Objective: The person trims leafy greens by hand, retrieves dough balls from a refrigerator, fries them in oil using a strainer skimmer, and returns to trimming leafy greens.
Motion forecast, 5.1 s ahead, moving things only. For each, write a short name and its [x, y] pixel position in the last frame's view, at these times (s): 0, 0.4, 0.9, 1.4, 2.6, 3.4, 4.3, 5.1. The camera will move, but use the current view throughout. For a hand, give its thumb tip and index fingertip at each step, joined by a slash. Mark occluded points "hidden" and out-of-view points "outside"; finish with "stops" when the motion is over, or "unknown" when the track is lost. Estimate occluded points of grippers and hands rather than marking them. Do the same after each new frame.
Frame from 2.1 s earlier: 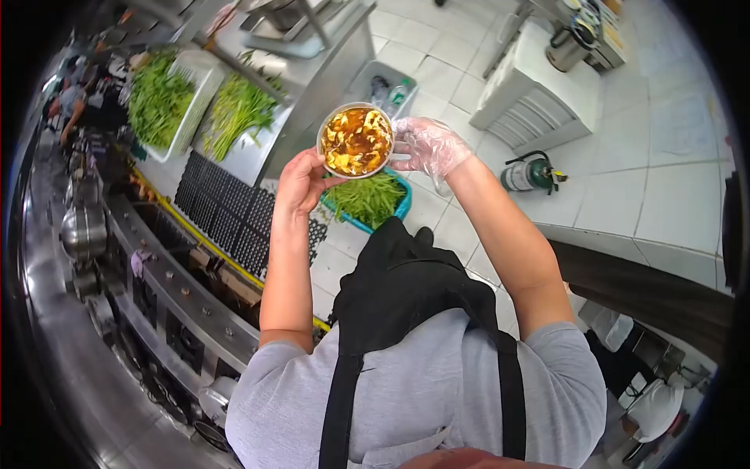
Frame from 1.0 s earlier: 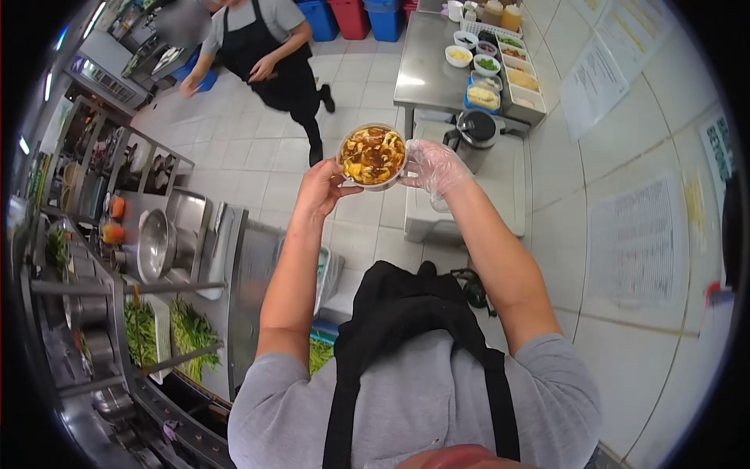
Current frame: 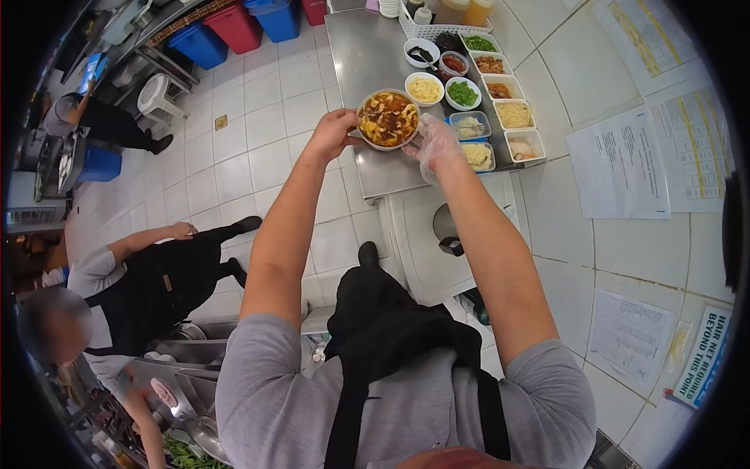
bunch of leafy green stalks: [275, 457] [275, 457] [275, 457] [275, 457] [275, 457] [275, 464] outside outside
left hand: [358, 119]/[365, 117] [356, 121]/[359, 122] [411, 358]/[406, 355] outside outside outside outside outside
right hand: [421, 117]/[414, 115] [430, 118]/[419, 118] [356, 359]/[339, 307] outside outside outside outside outside

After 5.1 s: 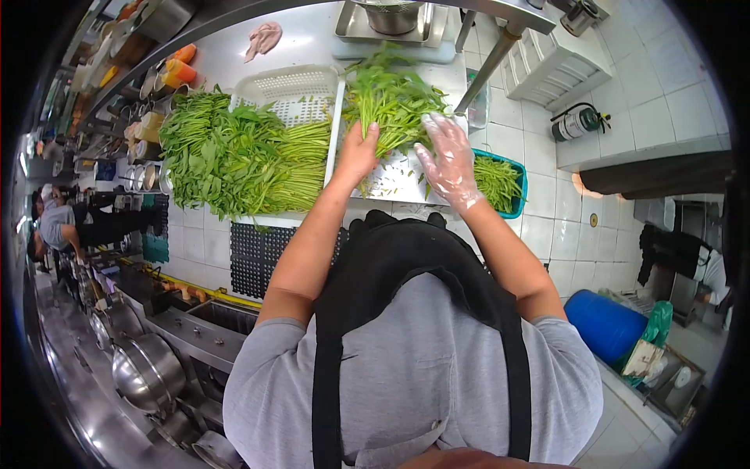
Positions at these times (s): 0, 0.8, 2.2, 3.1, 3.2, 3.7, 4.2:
bunch of leafy green stalks: [384, 103] [363, 90] [391, 93] [410, 130] [408, 125] [404, 124] [392, 110]
left hand: [379, 125]/[383, 128] [355, 119]/[356, 128] [382, 126]/[377, 132] [388, 124]/[378, 142] [385, 124]/[378, 144] [384, 131]/[377, 147] [368, 118]/[366, 129]
right hand: [417, 151]/[422, 121] [412, 162]/[429, 149] [434, 109]/[434, 105] [422, 93]/[422, 86] [433, 77]/[433, 72] [423, 90]/[421, 83] [470, 55]/[464, 40]

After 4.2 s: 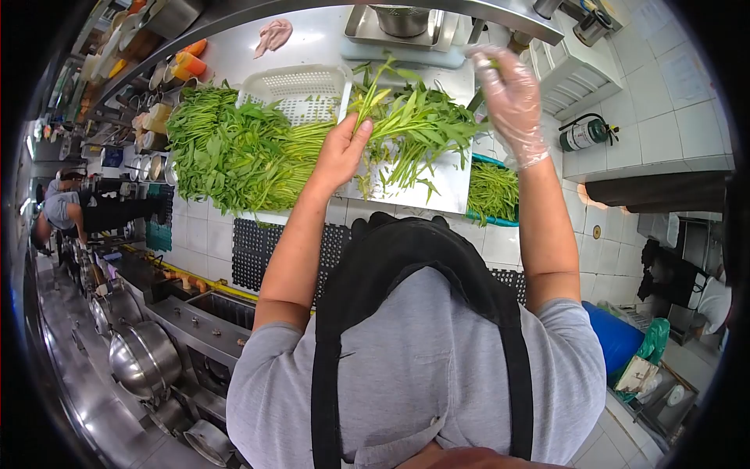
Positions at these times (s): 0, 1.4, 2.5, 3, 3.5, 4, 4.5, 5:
bunch of leafy green stalks: [396, 115] [371, 104] [368, 107] [375, 112] [399, 121] [365, 105] [361, 106] [346, 99]
handful of trimmed leafy green tips: hidden hidden hidden hidden hidden hidden [428, 113] [447, 109]
left hand: [370, 123]/[368, 133] [364, 114]/[365, 110] [370, 123]/[368, 120] [383, 125]/[386, 125] [393, 142]/[394, 135] [374, 124]/[377, 118] [371, 120]/[372, 113] [353, 110]/[352, 121]
right hand: [474, 64]/[469, 49] [425, 135]/[417, 116] [419, 103]/[418, 94] [416, 129]/[404, 117] [421, 137]/[411, 126] [426, 116]/[420, 105] [434, 85]/[437, 79] [448, 107]/[440, 88]

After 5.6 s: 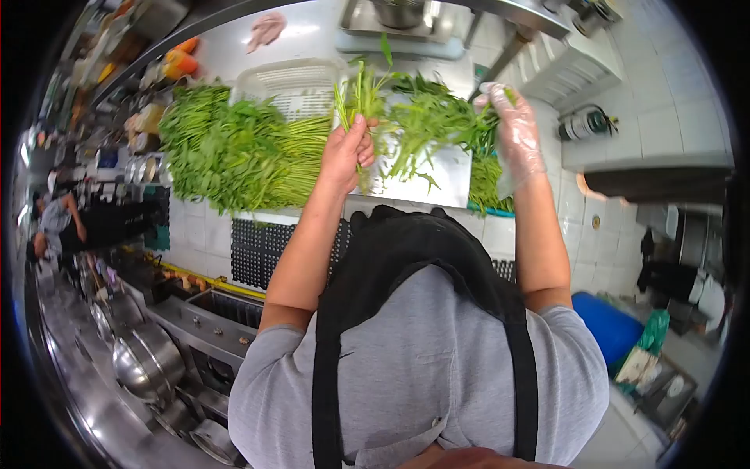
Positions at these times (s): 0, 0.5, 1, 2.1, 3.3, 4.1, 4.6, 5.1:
bunch of leafy green stalks: [420, 135] [420, 135] [423, 118] [403, 119] [407, 123] [392, 126] [402, 123] [394, 128]
handful of trimmed leafy green tips: [483, 117] [547, 203] [494, 182] [503, 122] [496, 115] [465, 101] [483, 89] [460, 105]
left hand: [361, 115]/[368, 127] [486, 128]/[479, 127] [400, 146]/[389, 140] [396, 149]/[384, 149] [387, 140]/[382, 140] [382, 141]/[382, 130] [389, 134]/[389, 125] [380, 139]/[380, 124]
right hand: [493, 87]/[484, 88] [558, 163]/[560, 162] [489, 165]/[490, 163] [499, 107]/[502, 98] [487, 101]/[488, 90] [481, 66]/[472, 70] [440, 110]/[418, 95] [451, 99]/[444, 82]

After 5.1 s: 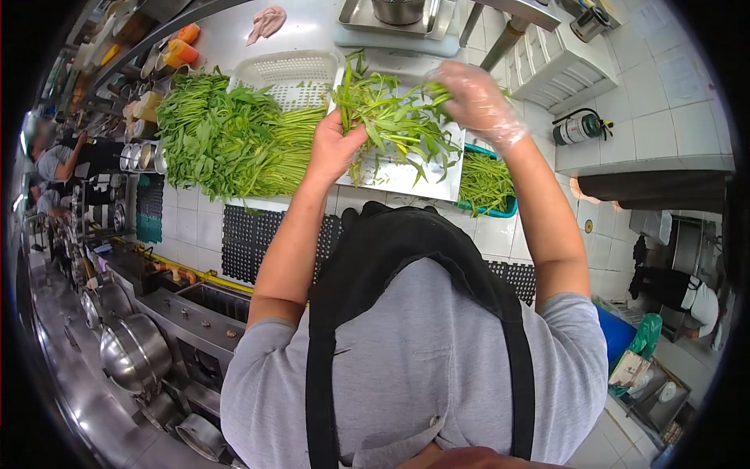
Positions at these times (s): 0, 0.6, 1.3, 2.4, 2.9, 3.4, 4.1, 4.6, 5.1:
bunch of leafy green stalks: [387, 115] [373, 113] [371, 111] [367, 110] [362, 112] [361, 102] [326, 106] [347, 96] [332, 106]
handful of trimmed leafy green tips: [451, 91] [468, 88] [423, 109] [440, 100] [444, 101] [445, 109] [470, 93] [459, 94] [442, 104]
left hand: [371, 124]/[372, 110] [355, 126]/[358, 123] [364, 124]/[367, 108] [367, 120]/[364, 118] [357, 121]/[361, 122] [367, 115]/[363, 117] [329, 112]/[328, 126] [348, 110]/[349, 110] [335, 105]/[337, 122]
right hand: [442, 85]/[436, 69] [474, 57]/[469, 59] [417, 106]/[392, 87] [420, 112]/[397, 93] [440, 71]/[440, 65] [419, 121]/[401, 103] [477, 54]/[473, 52] [436, 94]/[415, 78] [437, 64]/[436, 65]

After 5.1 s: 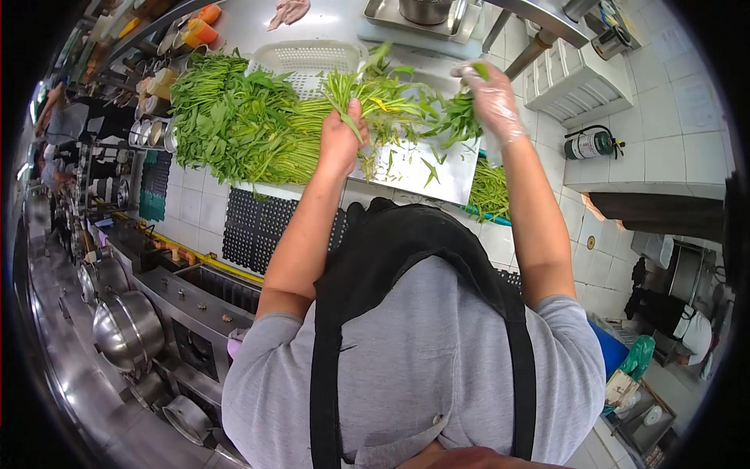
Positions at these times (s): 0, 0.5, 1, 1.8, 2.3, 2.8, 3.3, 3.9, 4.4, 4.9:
bunch of leafy green stalks: [354, 98] [390, 94] [491, 127] hidden hidden hidden hidden hidden hidden hidden
handful of trimmed leafy green tips: [463, 108] [479, 115] [524, 186] [560, 250] [388, 160] [172, 103] [200, 100] stops
left hand: [358, 98]/[358, 114] [379, 96]/[376, 117] [488, 131]/[475, 147] [527, 162]/[530, 147] [400, 163]/[415, 115] [176, 112]/[172, 94] [196, 135]/[183, 95] [471, 166]/[458, 153] [612, 253]/[600, 249] [633, 183]/[624, 185]
right hand: [463, 68]/[462, 68] [478, 111]/[471, 97] [529, 178]/[527, 162] [577, 229]/[573, 226] [381, 123]/[380, 107] [303, 128]/[309, 79] [514, 235]/[529, 229] [572, 253]/[579, 245] [609, 200]/[621, 184] [613, 135]/[605, 129]

